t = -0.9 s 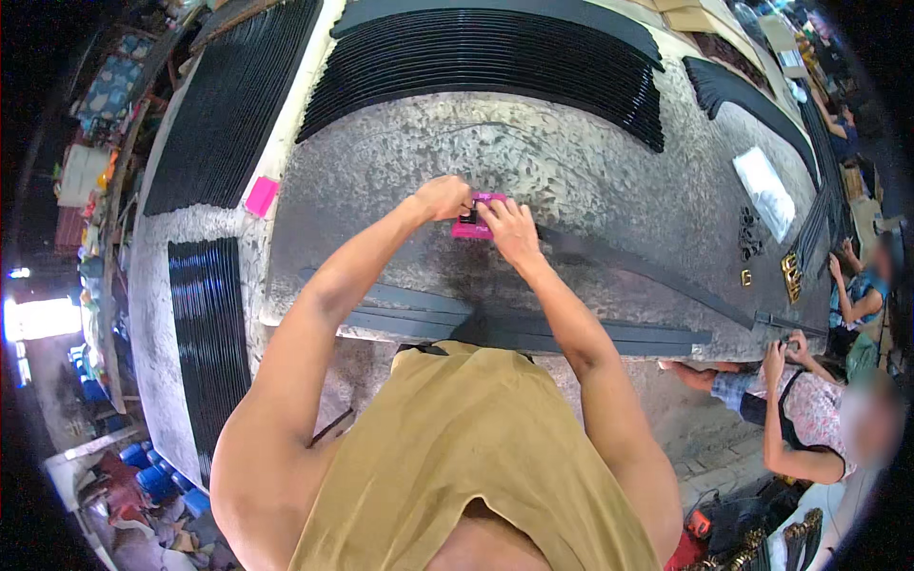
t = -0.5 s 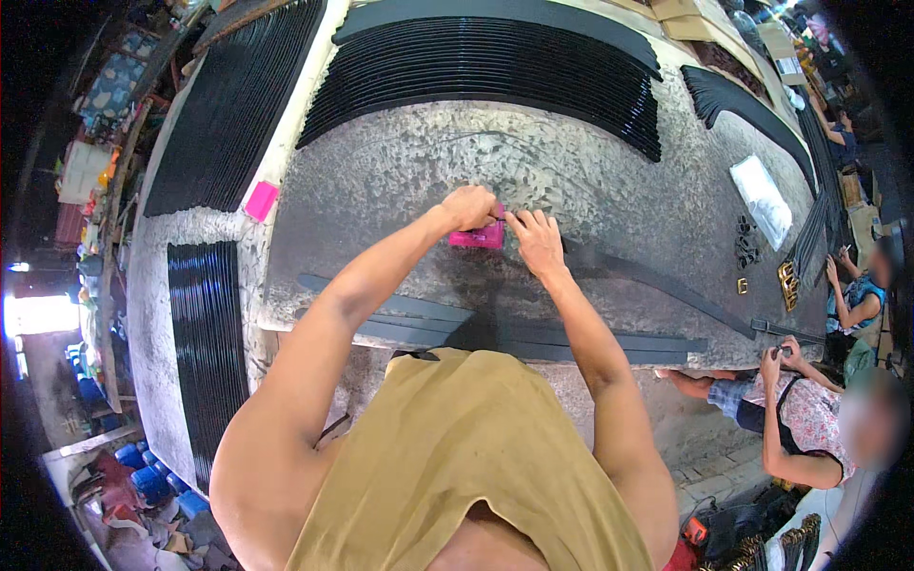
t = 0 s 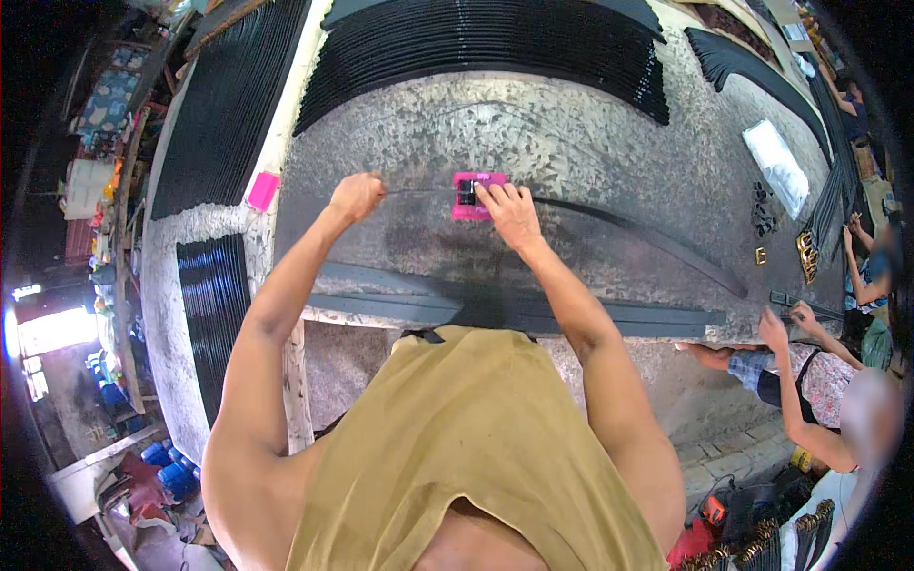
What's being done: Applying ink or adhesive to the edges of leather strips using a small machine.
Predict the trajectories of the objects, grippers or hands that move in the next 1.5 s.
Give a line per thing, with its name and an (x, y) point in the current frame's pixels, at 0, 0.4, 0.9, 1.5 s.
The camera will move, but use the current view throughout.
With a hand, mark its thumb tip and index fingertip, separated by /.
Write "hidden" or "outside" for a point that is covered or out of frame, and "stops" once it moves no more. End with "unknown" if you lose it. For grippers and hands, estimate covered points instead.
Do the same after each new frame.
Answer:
long black leather strip: (557, 204) (540, 205) (378, 197) (255, 240)
left hand: (391, 198)/(388, 196) (426, 200)/(430, 191) (271, 221)/(271, 213) (154, 297)/(150, 292)
right hand: (494, 206)/(480, 186) (500, 206)/(479, 186) (510, 206)/(485, 184) (434, 210)/(412, 194)

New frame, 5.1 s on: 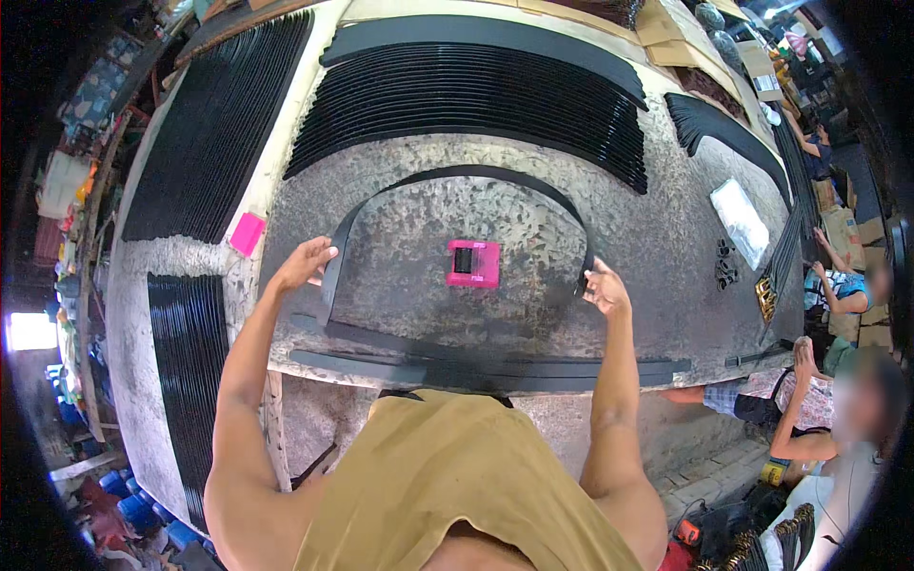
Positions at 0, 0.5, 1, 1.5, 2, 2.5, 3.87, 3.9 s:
long black leather strip: (464, 170) (478, 171) (467, 177) (483, 144) (514, 146) (506, 142) (445, 139) (445, 139)
left hand: (334, 251)/(335, 253) (315, 237)/(320, 244) (436, 217)/(432, 194) (455, 179)/(452, 157) (449, 179)/(447, 156) (442, 179)/(439, 157) (338, 196)/(325, 181) (334, 197)/(320, 182)
right hand: (589, 270)/(590, 251) (600, 259)/(601, 261) (512, 223)/(520, 203) (542, 185)/(550, 170) (600, 203)/(613, 195) (637, 202)/(655, 205) (453, 173)/(454, 154) (454, 173)/(455, 154)

